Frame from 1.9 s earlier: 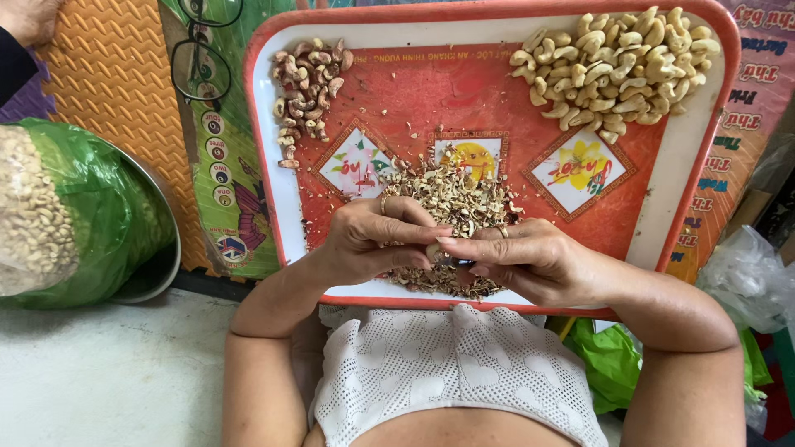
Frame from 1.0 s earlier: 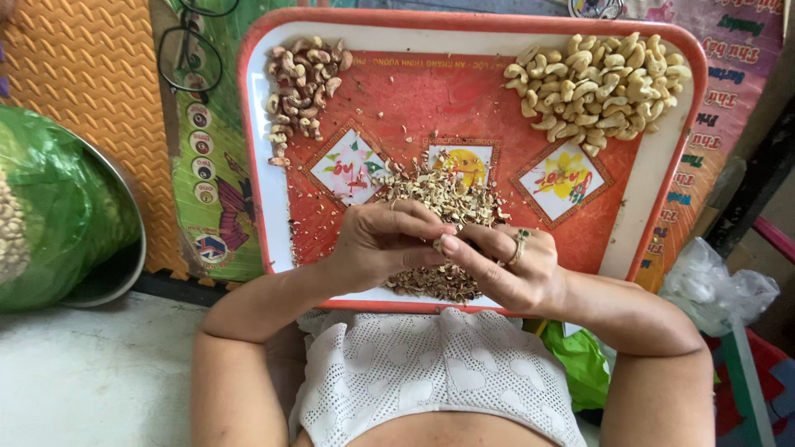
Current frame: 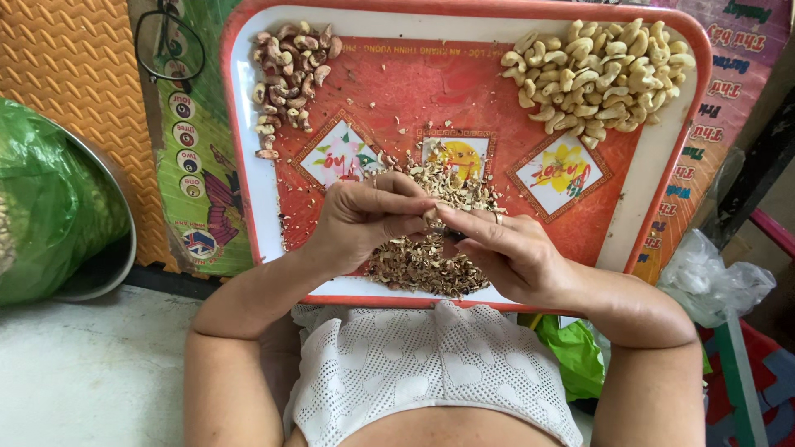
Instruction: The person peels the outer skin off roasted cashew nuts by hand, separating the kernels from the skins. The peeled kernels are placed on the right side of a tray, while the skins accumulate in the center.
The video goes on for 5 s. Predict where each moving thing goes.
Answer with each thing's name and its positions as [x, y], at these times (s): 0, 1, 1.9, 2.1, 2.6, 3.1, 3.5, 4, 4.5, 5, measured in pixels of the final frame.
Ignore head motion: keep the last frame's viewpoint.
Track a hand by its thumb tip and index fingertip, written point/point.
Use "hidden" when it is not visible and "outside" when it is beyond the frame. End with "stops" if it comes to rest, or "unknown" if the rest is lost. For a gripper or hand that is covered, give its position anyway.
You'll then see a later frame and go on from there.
pale cashew kernel: [431, 215] [426, 201] [429, 201] [432, 200] [433, 197] [443, 200] [401, 199] [448, 184] [460, 217] [449, 231]
small dark peeling knife: [452, 232] [439, 216] [445, 215] [446, 215] [455, 210] [463, 206] [454, 215] [496, 205] [521, 217] [505, 241]
left hand: [422, 223]/[428, 205] [420, 210]/[426, 190] [421, 215]/[426, 193] [421, 211]/[428, 192] [426, 208]/[431, 190] [429, 212]/[435, 195] [416, 203]/[423, 185] [434, 206]/[450, 178] [432, 230]/[444, 175] [432, 237]/[438, 222]
right hand: [464, 244]/[441, 210] [457, 224]/[431, 193] [463, 218]/[432, 193] [461, 222]/[436, 191] [467, 214]/[430, 191] [473, 219]/[448, 190] [469, 221]/[444, 186] [464, 213]/[463, 165] [475, 222]/[516, 189] [458, 233]/[455, 228]

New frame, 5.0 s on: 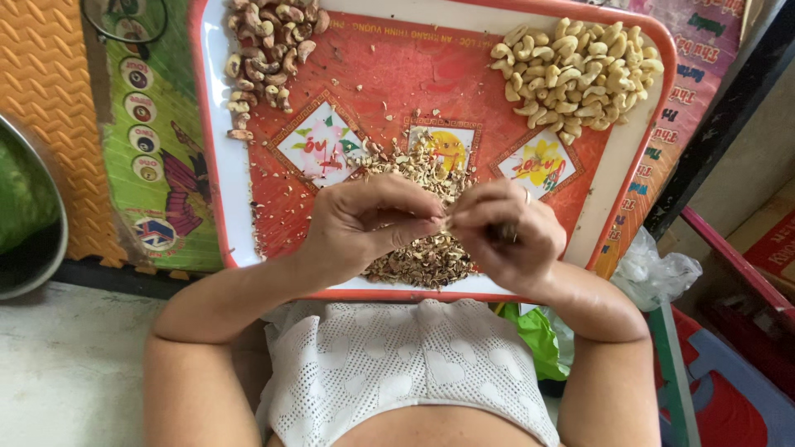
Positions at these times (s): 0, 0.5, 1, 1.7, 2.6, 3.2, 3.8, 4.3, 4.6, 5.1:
pale cashew kernel: [445, 222] [396, 266] [380, 288] [388, 294] [391, 265] [393, 270] [400, 274] [401, 265] [406, 273] [407, 288]
small dark peeling knife: [501, 232] [426, 292] hidden hidden hidden hidden hidden hidden [416, 290] [425, 294]
left hand: [427, 228]/[436, 213] [395, 279]/[398, 249] [379, 308]/[384, 272] [391, 311]/[393, 281] [388, 276]/[390, 249] [390, 279]/[391, 256] [399, 285]/[399, 263] [400, 278]/[396, 266] [404, 286]/[400, 280] [402, 295]/[398, 287]
right hand: [451, 224]/[451, 219] [439, 298]/[419, 259] [415, 304]/[388, 289] [424, 301]/[392, 295] [430, 277]/[412, 257] [424, 285]/[406, 256] [426, 277]/[409, 257] [429, 281]/[414, 257] [428, 291]/[415, 262] [438, 302]/[412, 274]

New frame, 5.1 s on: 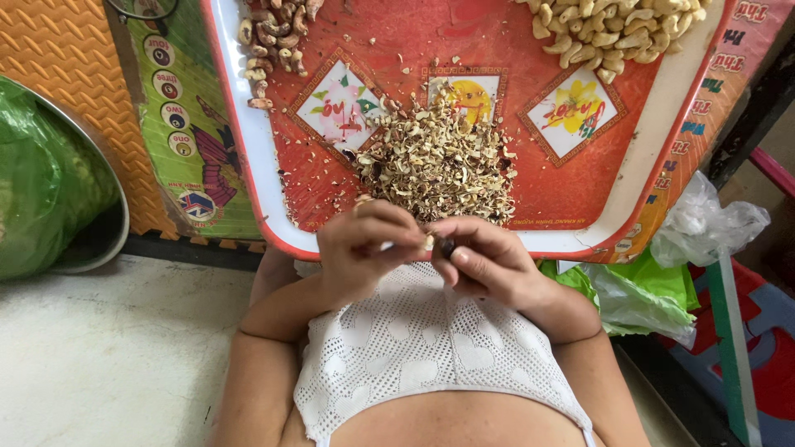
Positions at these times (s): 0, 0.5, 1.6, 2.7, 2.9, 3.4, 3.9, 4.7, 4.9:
small dark peeling knife: [446, 247] [482, 212] [621, 75] [548, 159] [538, 162] [436, 214] [427, 219] [440, 235] [438, 236]
cashew with brown skin: hidden hidden hidden hidden outside [413, 202] [416, 214] [412, 219] [413, 222]
left hand: [423, 250]/[418, 241] [421, 259]/[418, 249] outside/[294, 11] outside outside [407, 208]/[413, 186] [414, 223]/[413, 206] [402, 228]/[384, 222] [404, 234]/[379, 233]
right hand: [459, 255]/[431, 228] [458, 214]/[467, 202] [591, 46]/[600, 38] [524, 145]/[520, 133] [511, 159]/[512, 131] [456, 225]/[430, 194] [459, 228]/[428, 206] [464, 239]/[420, 211] [459, 241]/[417, 212]

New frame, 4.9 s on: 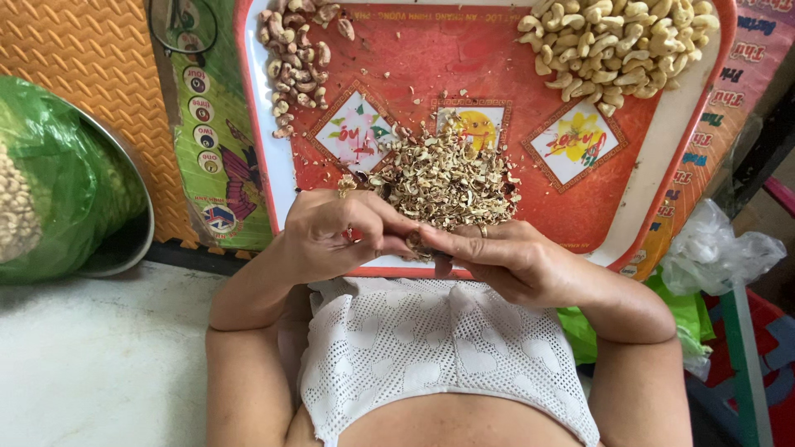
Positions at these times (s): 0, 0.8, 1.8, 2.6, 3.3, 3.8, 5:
small dark peeling knife: [439, 255] [438, 244] [439, 256] hidden hidden [445, 237] [487, 262]
cashew with brown skin: [415, 241] [412, 232] [413, 243] [412, 240] [417, 225] [419, 223] [441, 226]
left hand: [407, 251]/[383, 250] [408, 239]/[400, 211] [414, 247]/[417, 237] [417, 247]/[416, 229] [415, 234]/[417, 217] [414, 233]/[414, 213] [435, 238]/[436, 230]
right hand: [458, 260]/[419, 232] [451, 249]/[422, 217] [455, 262]/[421, 229] [446, 250]/[411, 236] [449, 233]/[415, 214] [444, 246]/[427, 203] [450, 227]/[447, 224]

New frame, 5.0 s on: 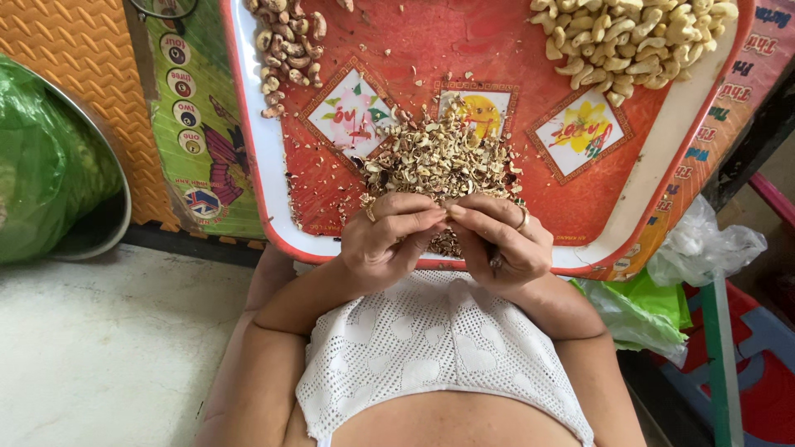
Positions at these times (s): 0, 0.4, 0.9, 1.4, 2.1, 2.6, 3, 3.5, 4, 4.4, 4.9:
small dark peeling knife: [493, 255] [494, 241] [485, 227] [507, 205] [449, 200] [448, 216] [450, 216] [452, 216] [452, 226] [445, 235] [454, 223]
cashew with brown skin: [446, 216] [439, 207] [434, 199] [435, 192] [436, 179] [432, 199] [428, 221] [436, 204] [425, 211] stops
left hand: [438, 228]/[441, 220] [434, 220]/[434, 213] [431, 212]/[431, 197] [403, 204]/[421, 208] [422, 191]/[440, 182] [425, 202]/[430, 195] [430, 222]/[430, 213] [431, 213]/[435, 197] [420, 217]/[430, 204] [419, 221]/[429, 207] [429, 218]/[432, 204]
right hand: [455, 218]/[452, 214] [450, 207]/[445, 214] [442, 211]/[439, 205] [462, 192]/[454, 183] [454, 214]/[447, 167] [457, 233]/[442, 180] [455, 247]/[431, 214] [461, 227]/[444, 188] [468, 243]/[446, 198] [463, 249]/[439, 209] [454, 233]/[434, 205]

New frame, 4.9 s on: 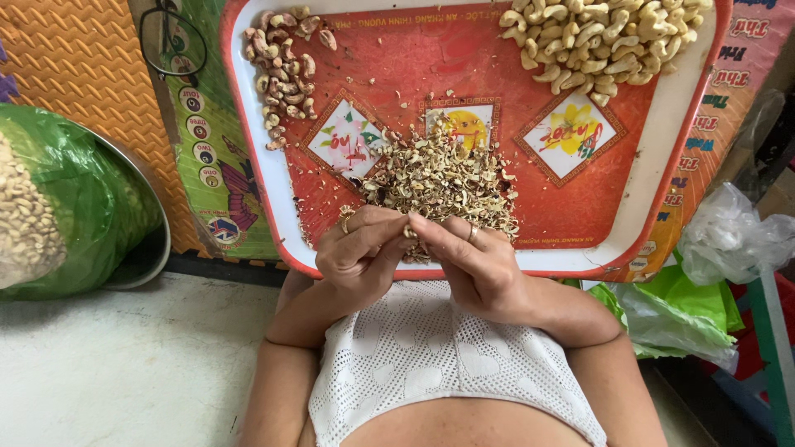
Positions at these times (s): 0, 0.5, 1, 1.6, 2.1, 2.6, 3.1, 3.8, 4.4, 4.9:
small dark peeling knife: [435, 235] [443, 224] [450, 218] [458, 212] [437, 250] [444, 248] [451, 246] [450, 245] [442, 241] [440, 249]
cashew with brown skin: [409, 231] [408, 217] [413, 222] [424, 222] [424, 236] [423, 240] [423, 237] stops
left hand: [413, 232]/[413, 219] [406, 222]/[418, 218] [409, 230]/[418, 225] [418, 229]/[430, 224] [421, 236]/[420, 224] [420, 239]/[421, 229] [419, 235]/[422, 223] [421, 230]/[425, 217] [421, 235]/[423, 214] [426, 238]/[426, 229]
right hand: [438, 245]/[412, 219] [454, 239]/[425, 196] [448, 241]/[417, 214] [470, 223]/[446, 186] [456, 257]/[436, 231] [452, 255]/[428, 235] [459, 249]/[433, 230] [457, 251]/[433, 227] [444, 242]/[425, 220] [449, 255]/[432, 232]

